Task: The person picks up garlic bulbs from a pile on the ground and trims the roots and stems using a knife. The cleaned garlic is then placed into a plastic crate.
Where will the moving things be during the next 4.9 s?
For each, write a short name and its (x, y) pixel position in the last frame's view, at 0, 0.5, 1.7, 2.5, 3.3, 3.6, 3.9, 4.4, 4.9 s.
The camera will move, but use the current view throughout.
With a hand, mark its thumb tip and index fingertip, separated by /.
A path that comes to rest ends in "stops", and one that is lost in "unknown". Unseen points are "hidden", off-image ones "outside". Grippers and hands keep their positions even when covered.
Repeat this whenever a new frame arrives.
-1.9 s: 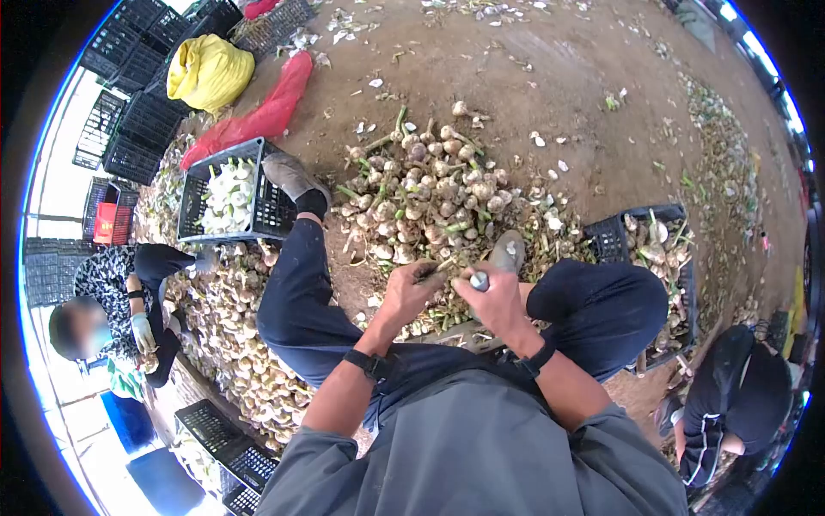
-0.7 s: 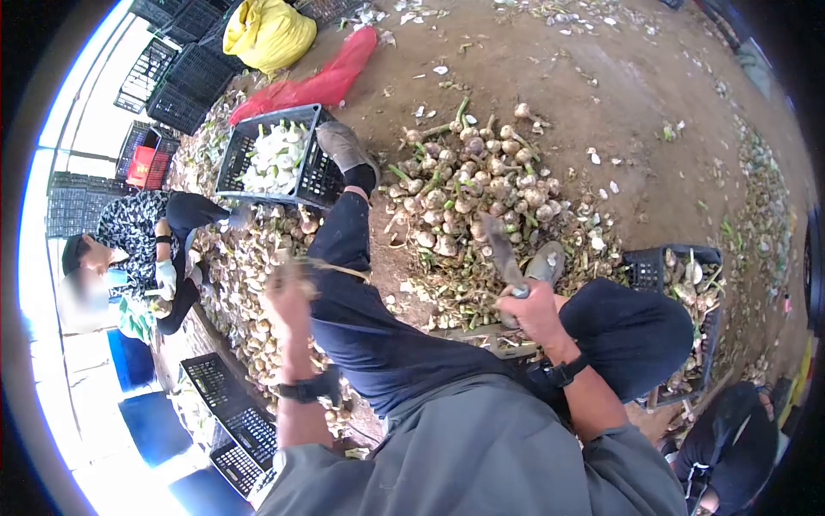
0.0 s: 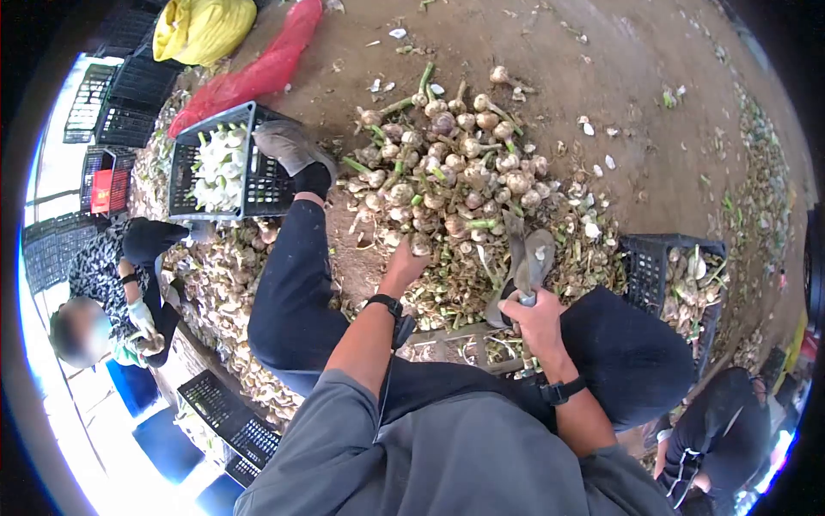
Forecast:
cleaver knife with wooden handle: (520, 262) (513, 255) (510, 291) (509, 294) (500, 312) (495, 297) (494, 280) (516, 259) (497, 259)
garlic bulb: (420, 244) (435, 253) (435, 328) (421, 326) (427, 314) (370, 328) (189, 361) hidden hidden
garlic bulb: (392, 237) (392, 237) (392, 237) (392, 237) (392, 237) (392, 237) (392, 237) (395, 241) (426, 255)
left hand: (432, 255)/(412, 238) (449, 263)/(422, 243) (458, 366)/(455, 334) (401, 320)/(435, 299) (453, 329)/(450, 320) (346, 291)/(369, 293) (186, 355)/(194, 329) (398, 257)/(403, 235) (423, 251)/(430, 252)
right hand: (506, 301)/(511, 304) (495, 295)/(501, 297) (525, 319)/(527, 305) (480, 327)/(480, 325) (492, 331)/(501, 324) (486, 324)/(498, 315) (485, 314)/(496, 312) (500, 296)/(508, 301) (483, 295)/(489, 299)

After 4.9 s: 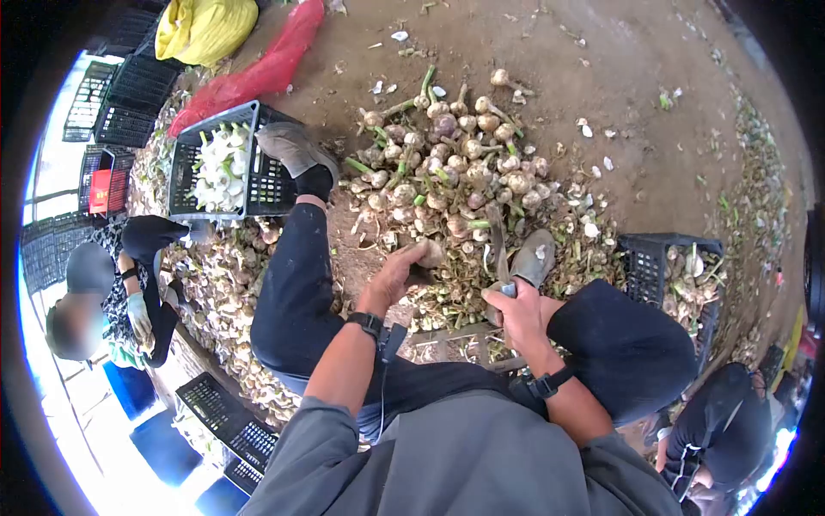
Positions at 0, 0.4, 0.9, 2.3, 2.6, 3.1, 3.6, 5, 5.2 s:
cleaver knife with wooden handle: (501, 257) (512, 293) (457, 348) (506, 304) (497, 312) (499, 305) (537, 266) (494, 301) (512, 322)
garlic bulb: (429, 254) (446, 293) (449, 313) (439, 313) (441, 312) (450, 321) hidden hidden hidden
left hand: (427, 249)/(433, 251) (465, 312)/(450, 275) (462, 334)/(459, 321) (455, 324)/(444, 291) (457, 317)/(451, 291) (460, 311)/(454, 314) (234, 315)/(255, 300) (479, 362)/(480, 330) (477, 360)/(473, 329)
right hand: (488, 292)/(494, 296) (501, 322)/(509, 313) (486, 365)/(499, 359) (495, 337)/(502, 331) (488, 337)/(496, 326) (501, 323)/(510, 316) (516, 298)/(520, 299) (482, 338)/(489, 340) (488, 359)/(495, 352)

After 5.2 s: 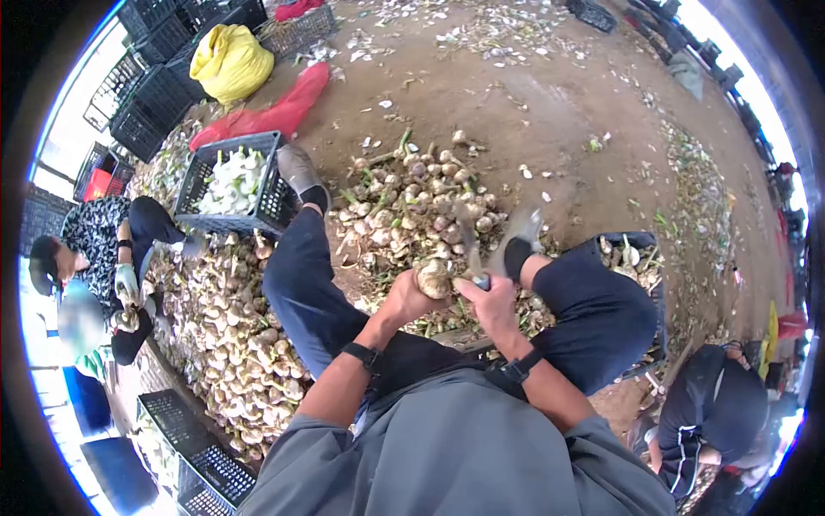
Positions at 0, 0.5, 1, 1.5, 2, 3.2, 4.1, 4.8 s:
cleaver knife with wooden handle: (473, 253) (436, 286) (487, 251) (476, 239) (473, 256) (528, 230) (514, 227) (479, 225)
garlic bulb: (434, 279) (421, 282) (433, 265) (429, 260) (423, 267) hidden hidden hidden
garlic bulb: hidden hidden hidden hidden hidden (403, 198) (403, 212) (454, 258)
left hand: (450, 302)/(445, 280) (441, 295)/(437, 292) (450, 276)/(441, 258) (416, 254)/(430, 244) (444, 278)/(440, 277) (413, 205)/(405, 190) (416, 207)/(420, 209) (467, 272)/(452, 258)
right hand: (459, 282)/(463, 287) (458, 305)/(465, 298) (494, 277)/(497, 269) (463, 257)/(456, 265) (460, 261)/(470, 261) (513, 244)/(515, 247) (500, 241)/(499, 246) (469, 248)/(468, 255)

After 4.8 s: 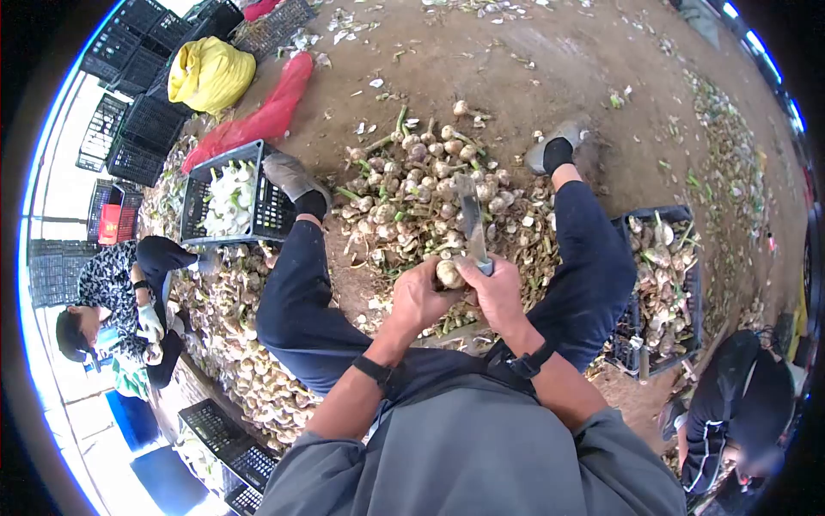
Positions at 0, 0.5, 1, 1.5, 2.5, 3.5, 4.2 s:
cleaver knife with wooden handle: (474, 232) (439, 298) (470, 270) (434, 307) (477, 247) (494, 255) (501, 229)
garlic bulb: (450, 272) (436, 279) (427, 295) (429, 284) (424, 263) (361, 267) hidden
left hand: (465, 287)/(449, 271) (452, 295)/(447, 292) (452, 311)/(443, 302) (435, 301)/(423, 289) (404, 264)/(430, 254) (372, 263)/(367, 252) (394, 219)/(384, 200)
right hand: (463, 264)/(466, 268) (466, 319)/(476, 308) (491, 294)/(498, 289) (467, 323)/(477, 310) (466, 274)/(466, 285) (488, 292)/(496, 291) (487, 258)/(491, 263)

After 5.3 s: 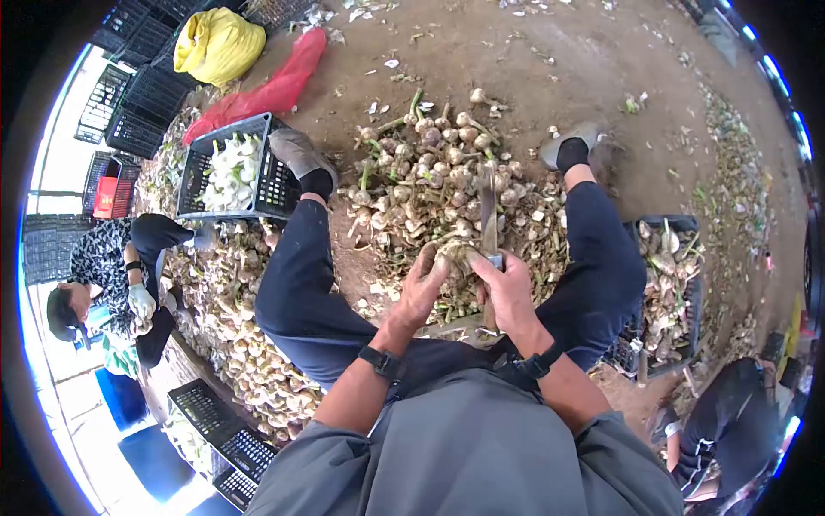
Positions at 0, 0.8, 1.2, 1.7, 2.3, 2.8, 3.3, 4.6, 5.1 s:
cleaver knife with wooden handle: (490, 224) (455, 284) (441, 300) (501, 251) (507, 238) (482, 270) (507, 241) (500, 228) (463, 297)
garlic bulb: (454, 258) (431, 282) (426, 282) (435, 265) (446, 294) (435, 272) (239, 272) hidden hidden
left hand: (445, 255)/(433, 245) (459, 304)/(450, 273) (451, 306)/(444, 287) (441, 278)/(440, 242) (434, 276)/(452, 259) (461, 281)/(457, 272) (260, 270)/(239, 252) (460, 306)/(461, 273) (469, 300)/(464, 292)
right hand: (473, 254)/(472, 261) (486, 307)/(495, 299) (473, 315)/(482, 308) (490, 289)/(491, 285) (483, 265)/(481, 266) (486, 287)/(491, 284) (495, 277)/(500, 273) (479, 261)/(481, 259) (485, 316)/(489, 304)

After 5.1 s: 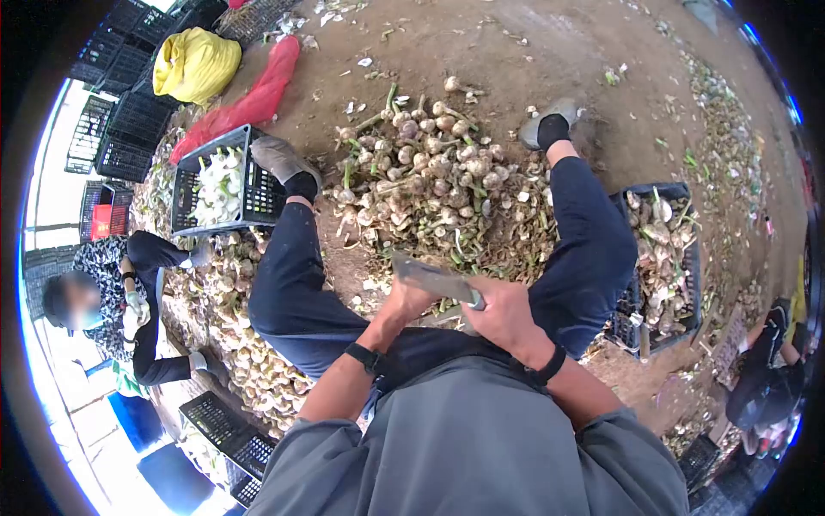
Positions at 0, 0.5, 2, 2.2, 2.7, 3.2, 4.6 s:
cleaver knife with wooden handle: (442, 281) (427, 283) (483, 240) (489, 227) (481, 220) (471, 262) (508, 210)
garlic bulb: (425, 272) (419, 270) (425, 271) (435, 254) (420, 256) (419, 258) hidden
left hand: (452, 284)/(447, 277) (439, 284)/(434, 283) (454, 298)/(450, 269) (434, 261)/(441, 242) (431, 270)/(439, 261) (445, 261)/(444, 257) (427, 200)/(408, 173)
right hand: (467, 298)/(469, 286) (456, 302)/(462, 293) (493, 268)/(495, 262) (478, 262)/(483, 264) (463, 256)/(465, 258) (469, 278)/(475, 273) (495, 240)/(497, 245)

